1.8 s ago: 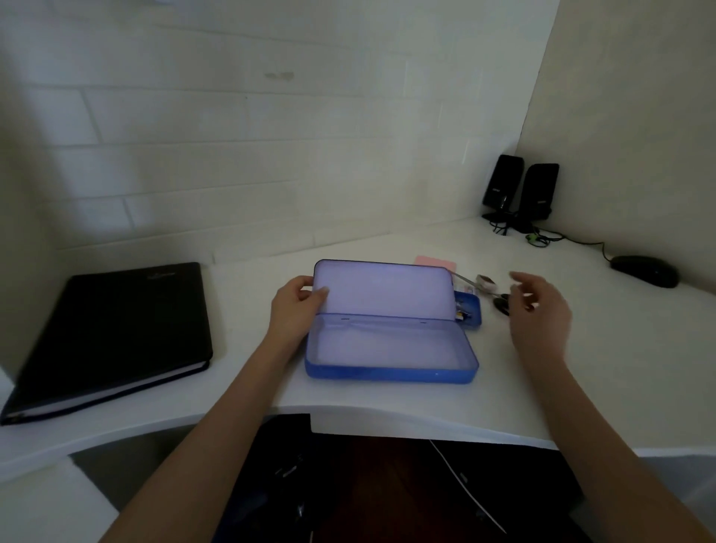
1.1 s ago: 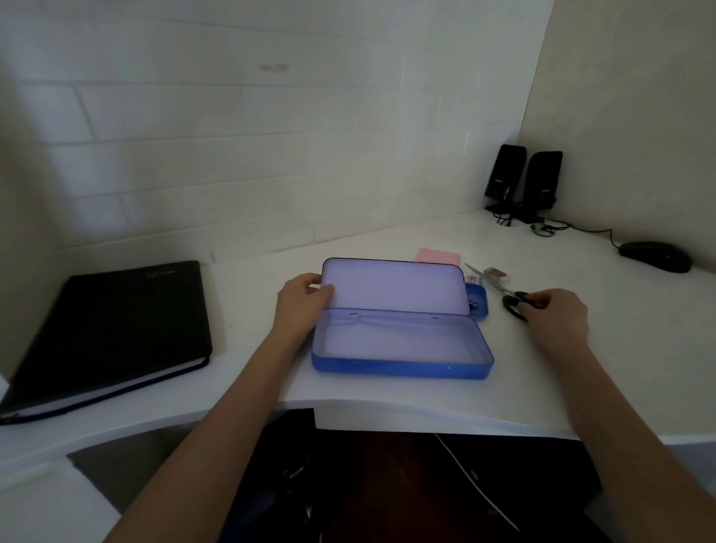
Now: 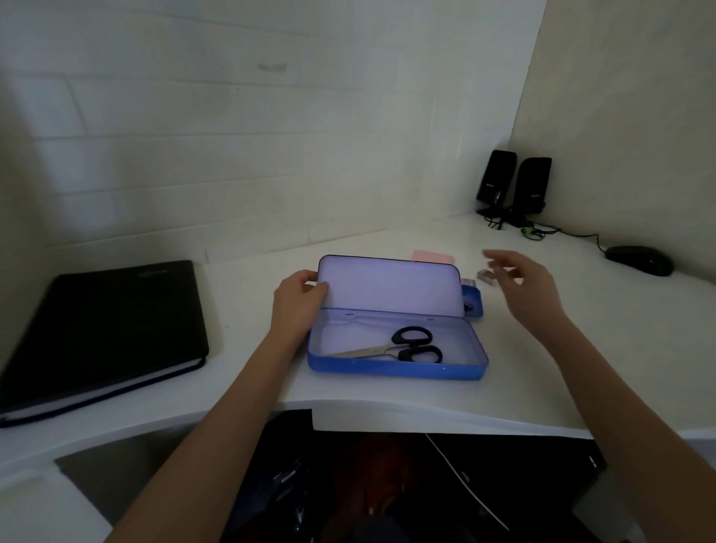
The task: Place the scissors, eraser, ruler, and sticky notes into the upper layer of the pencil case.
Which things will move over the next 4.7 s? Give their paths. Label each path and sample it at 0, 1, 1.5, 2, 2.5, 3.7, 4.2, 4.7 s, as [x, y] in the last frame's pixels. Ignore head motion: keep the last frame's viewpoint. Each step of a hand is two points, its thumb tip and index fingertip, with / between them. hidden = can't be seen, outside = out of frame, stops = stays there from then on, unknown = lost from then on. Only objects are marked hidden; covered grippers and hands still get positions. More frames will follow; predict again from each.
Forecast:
brown-sleeved eraser: [487, 277] [492, 273] [445, 333] [443, 330] stops
white patterned eraser: [469, 282] [469, 282] [469, 282] [469, 282] [469, 282] [469, 282] [471, 279] [472, 319]
right hand: [497, 266]/[484, 251] [486, 277]/[487, 258] [450, 339]/[436, 335] [447, 332]/[448, 326] [449, 322]/[443, 310] [485, 273]/[474, 267] [466, 279]/[475, 279] [472, 315]/[455, 304]

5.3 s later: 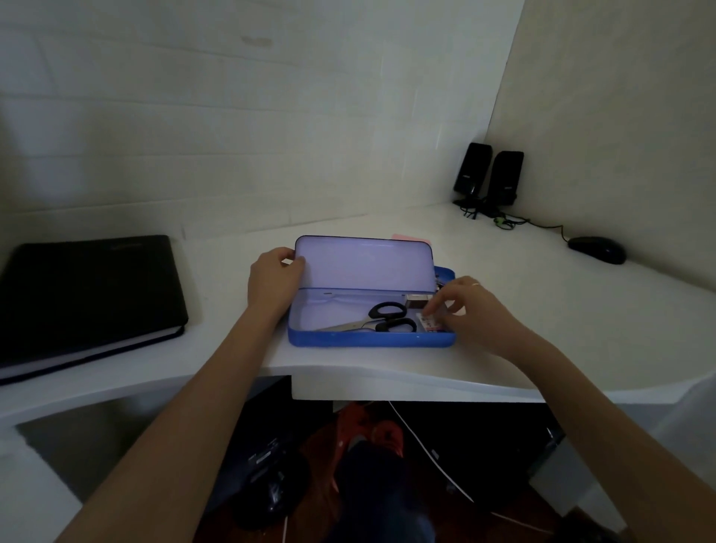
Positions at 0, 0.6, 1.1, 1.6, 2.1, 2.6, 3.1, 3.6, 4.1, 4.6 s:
pink sticky notes: [409, 237] [409, 237] [409, 237] [409, 237] [409, 237] [409, 237] [411, 231] [347, 303] [321, 319] [352, 331]
left hand: [297, 256]/[299, 258] [298, 257]/[298, 258] [298, 257]/[299, 257] [298, 256]/[299, 258] [293, 261]/[290, 274] [287, 264]/[277, 272] [289, 264]/[279, 272] [290, 265]/[279, 275] [291, 263]/[291, 259] [362, 316]/[366, 314]
right hand: [436, 311]/[424, 309] [420, 317]/[416, 295] [430, 300]/[413, 293] [429, 304]/[401, 297] [456, 272]/[434, 253] [405, 250]/[417, 229] [398, 237]/[425, 219] [339, 334]/[339, 277] [340, 294]/[325, 302] [387, 329]/[378, 315]

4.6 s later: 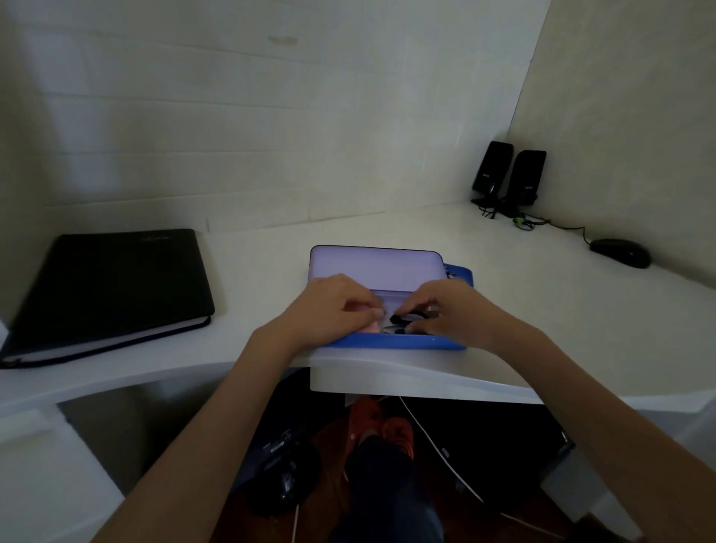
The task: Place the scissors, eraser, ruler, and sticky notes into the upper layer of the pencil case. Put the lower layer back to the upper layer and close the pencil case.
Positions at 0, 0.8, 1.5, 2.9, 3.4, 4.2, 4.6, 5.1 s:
blue tin pencil case: [383, 298] [386, 299] [381, 296] [381, 277] [395, 283] stops
pink sticky notes: [370, 327] [341, 313] [341, 313] hidden hidden hidden hidden hidden
blue tray of pens and pencils: [459, 275] [459, 275] [446, 257] [379, 285] [396, 293] stops
left hand: [381, 313]/[384, 311] [324, 279]/[323, 248] [303, 272]/[308, 251] [318, 263]/[330, 232] [330, 262]/[337, 229] [330, 267]/[346, 268] [333, 268]/[344, 269] [338, 267]/[351, 262]
right hand: [404, 326]/[396, 312] [472, 284]/[471, 261] [451, 274]/[476, 247] [414, 306]/[407, 269] [432, 286]/[420, 276] [428, 285]/[422, 279] [426, 284]/[426, 282] [431, 278]/[428, 272]

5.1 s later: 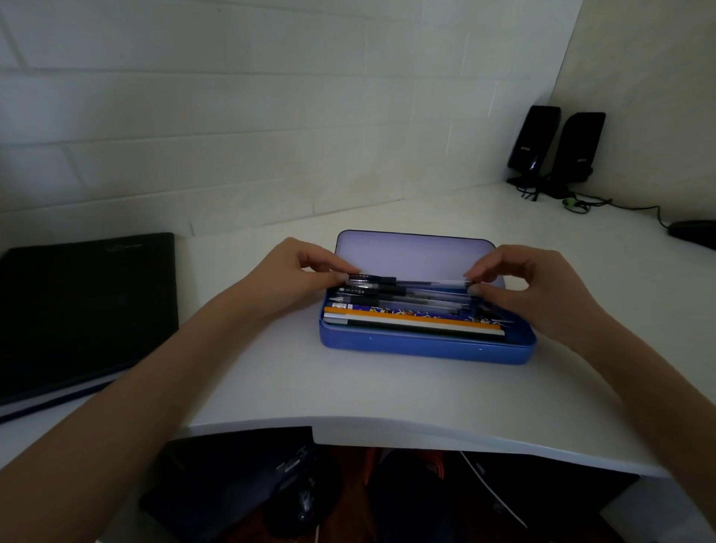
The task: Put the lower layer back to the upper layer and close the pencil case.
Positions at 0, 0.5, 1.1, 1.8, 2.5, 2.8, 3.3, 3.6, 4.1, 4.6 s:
right hand: [470, 288]/[467, 280] [477, 298]/[475, 296] [481, 284]/[485, 282] [466, 290]/[474, 299] [466, 311]/[454, 302] [469, 303]/[466, 298] [463, 304]/[475, 306] [474, 315]/[459, 309] [469, 315]/[460, 313] [468, 331]/[475, 314]

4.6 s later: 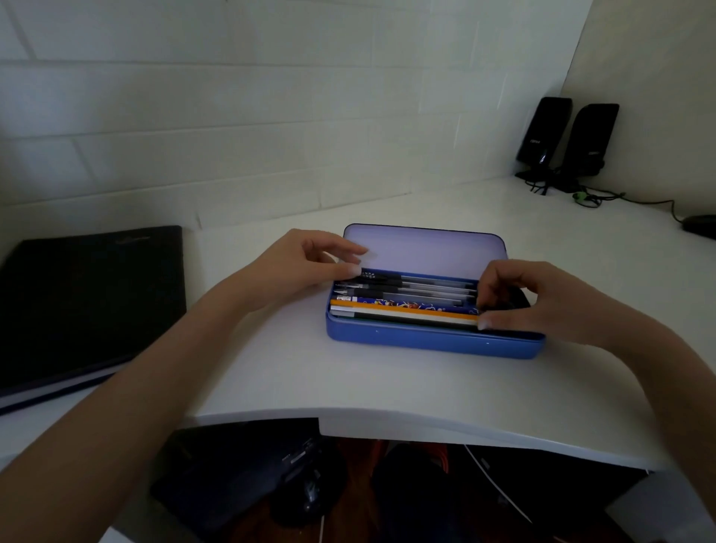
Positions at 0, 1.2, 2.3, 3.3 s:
blue tin pencil case: [431, 292] [433, 311] [424, 308] [258, 228]
left hand: [364, 270]/[370, 249] [336, 232]/[350, 278] [419, 358]/[402, 280] [295, 256]/[243, 209]
right hand: [476, 324]/[483, 308] [503, 237]/[479, 279] [456, 327]/[429, 286] [285, 235]/[263, 214]

